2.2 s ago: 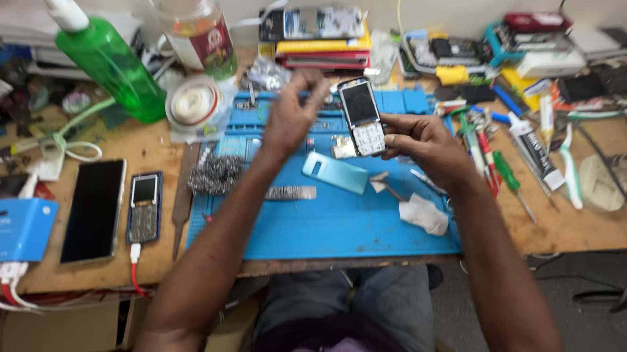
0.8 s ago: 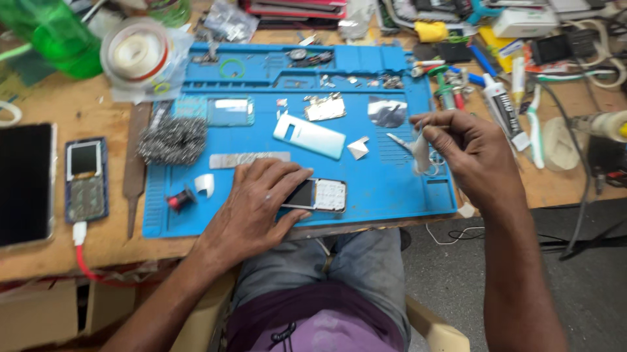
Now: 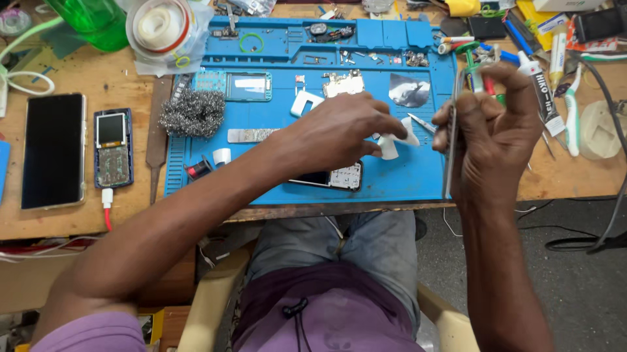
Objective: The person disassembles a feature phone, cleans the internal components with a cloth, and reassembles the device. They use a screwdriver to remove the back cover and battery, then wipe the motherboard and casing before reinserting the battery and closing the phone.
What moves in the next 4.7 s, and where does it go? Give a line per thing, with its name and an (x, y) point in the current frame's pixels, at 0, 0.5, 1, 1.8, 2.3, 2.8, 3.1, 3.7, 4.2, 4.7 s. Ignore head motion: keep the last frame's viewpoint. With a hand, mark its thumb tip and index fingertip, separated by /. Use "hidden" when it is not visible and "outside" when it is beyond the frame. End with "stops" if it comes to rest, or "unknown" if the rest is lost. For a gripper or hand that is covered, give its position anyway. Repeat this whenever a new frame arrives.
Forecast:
white cleaning cloth: (397, 139) (400, 102) (394, 103) stops
metal tweezers: (452, 142) (459, 164) (416, 150) (412, 149) (409, 149) (428, 143) (408, 139) stops
left hand: (378, 158)/(403, 138) (354, 137)/(385, 100) (327, 195)/(340, 142) (327, 195)/(338, 147) (326, 195)/(339, 152) (325, 192)/(345, 157) (325, 193)/(344, 157) (326, 195)/(339, 147) (325, 198)/(336, 148) (312, 196)/(319, 172)
right hand: (467, 104)/(481, 83) (422, 155)/(412, 151) (382, 153)/(383, 152) (377, 156)/(380, 152) (376, 158)/(377, 153) (405, 138)/(400, 141) (425, 131)/(436, 115) (354, 176)/(354, 170) stops

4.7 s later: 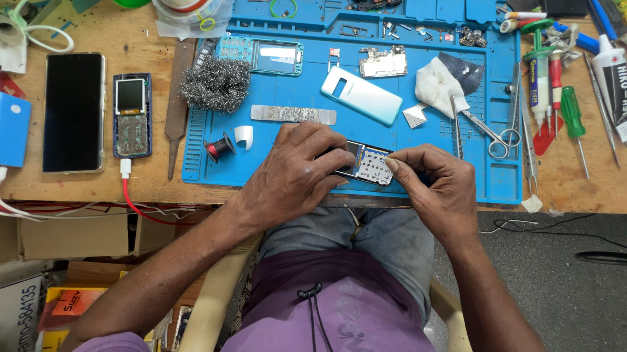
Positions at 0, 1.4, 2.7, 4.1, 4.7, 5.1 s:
left hand: (342, 187)/(352, 162) (338, 186)/(365, 174) (341, 189)/(370, 176) stops

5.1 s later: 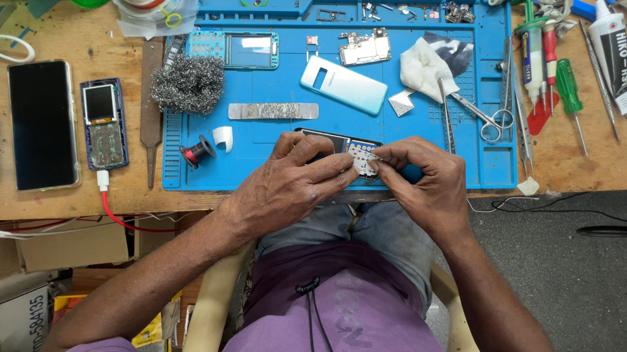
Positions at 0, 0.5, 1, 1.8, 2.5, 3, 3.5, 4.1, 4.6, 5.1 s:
left hand: (331, 192)/(357, 169) (328, 190)/(355, 170) (327, 190)/(356, 172) (329, 188)/(359, 168) (325, 185)/(361, 169) (326, 184)/(361, 168) (330, 186)/(356, 171) (325, 187)/(358, 176) (325, 184)/(357, 174) (339, 182)/(353, 151)
right hand: (374, 165)/(377, 155) (374, 165)/(377, 155) (374, 165)/(377, 155) (375, 163)/(376, 146) (372, 151)/(379, 144) (373, 149)/(378, 143) (378, 144)/(381, 135) (386, 164)/(360, 146) (394, 183)/(371, 173) (394, 184)/(367, 175)

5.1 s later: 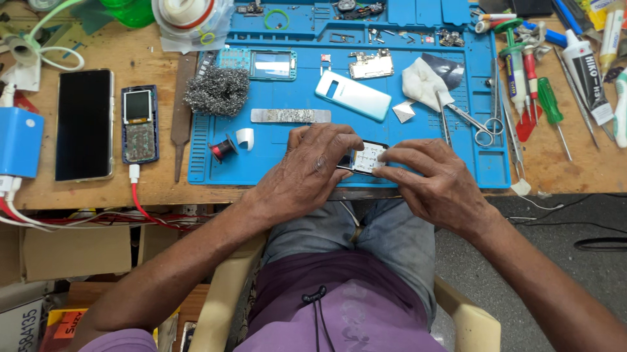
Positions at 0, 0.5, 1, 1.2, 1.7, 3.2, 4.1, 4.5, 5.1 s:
opened feature phone: (354, 156) (353, 155) (352, 158) (354, 160) (360, 159) outside outside outside outside
white keypad membrane sheet: (368, 158) (367, 156) (369, 158) (371, 162) (373, 160) (405, 12) (399, 9) (400, 10) (396, 6)
left hand: (348, 174)/(362, 143) (347, 175)/(359, 143) (347, 176)/(358, 140) (347, 176)/(358, 140) (347, 174)/(358, 129) (391, 12)/outside (385, 8)/outside (387, 9)/(389, 3) (382, 8)/(384, 2)
right hand: (398, 180)/(374, 170) (389, 183)/(361, 171) (391, 176)/(361, 155) (391, 164)/(366, 142) (384, 179)/(386, 137) (409, 18)/(400, 1) (403, 16)/(394, 6) (405, 16)/(396, 6) (399, 19)/outside

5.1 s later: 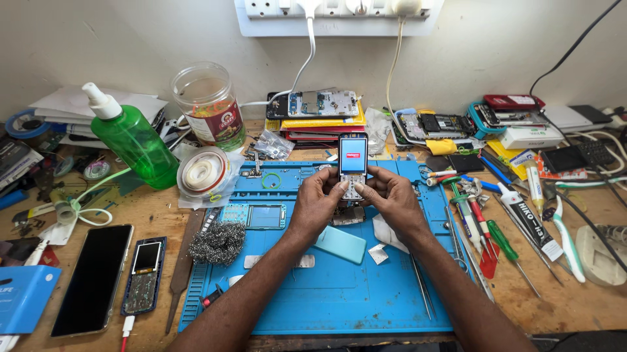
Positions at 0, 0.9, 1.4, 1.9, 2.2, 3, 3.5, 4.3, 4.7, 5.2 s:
opened feature phone: (353, 168) (347, 302) (293, 345) (293, 345) (293, 345) (293, 345) (293, 345) (295, 309) (296, 302) (297, 300)
white cleaning cloth: (386, 232) (406, 219) (328, 290) (100, 231) (156, 91) (116, 109) (206, 155) (323, 287) (319, 278) (321, 279)
white keypad membrane sheet: (352, 187) (330, 314) (293, 340) (293, 340) (293, 340) (293, 340) (293, 340) (293, 311) (294, 304) (295, 302)
left hand: (346, 184)/(348, 178) (330, 296)/(339, 275) (300, 296)/(302, 263) outside (93, 164)/outside (148, 137)/(81, 94) unknown
right hand: (360, 190)/(359, 171) (413, 210)/(415, 207) (352, 270)/(336, 261) (125, 220)/(124, 213) (158, 69)/(153, 72) (128, 88)/(123, 100) (260, 144)/(253, 133) outside/(328, 282) outside/(328, 278) (317, 348)/(334, 274)

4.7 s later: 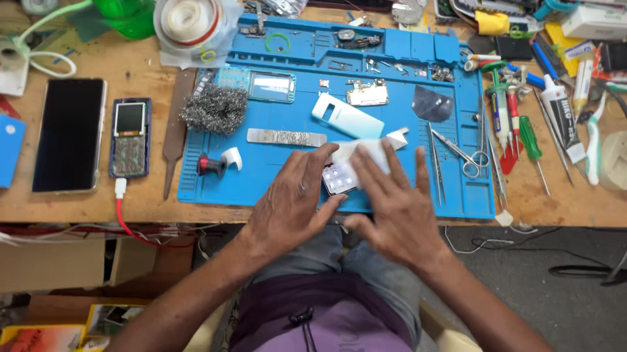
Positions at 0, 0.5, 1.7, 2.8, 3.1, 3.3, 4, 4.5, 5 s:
opened feature phone: (347, 176) (346, 174) (353, 177) (347, 174) (347, 180) (351, 181) (371, 180) stops
white cleaning cloth: (361, 156) (354, 155) (392, 165) (363, 167) (373, 179) (385, 179) (488, 149) (515, 155) (515, 155)
white keypad membrane sheet: (339, 179) (338, 178) (340, 182) (338, 178) (336, 183) (339, 184) (350, 190) stops
left hand: (343, 202)/(334, 147) (343, 201)/(333, 146) (343, 202)/(333, 146) (342, 201)/(333, 143) (340, 202)/(328, 146) (342, 204)/(330, 149) (352, 213)/(333, 153) (185, 156)/(163, 120) (260, 103)/(268, 71)
right hand: (349, 228)/(363, 160) (354, 220)/(369, 156) (365, 216)/(381, 159) (346, 210)/(360, 156) (351, 211)/(368, 158) (347, 214)/(364, 160) (455, 189)/(457, 169) (479, 168)/(491, 156) (483, 167)/(496, 156)

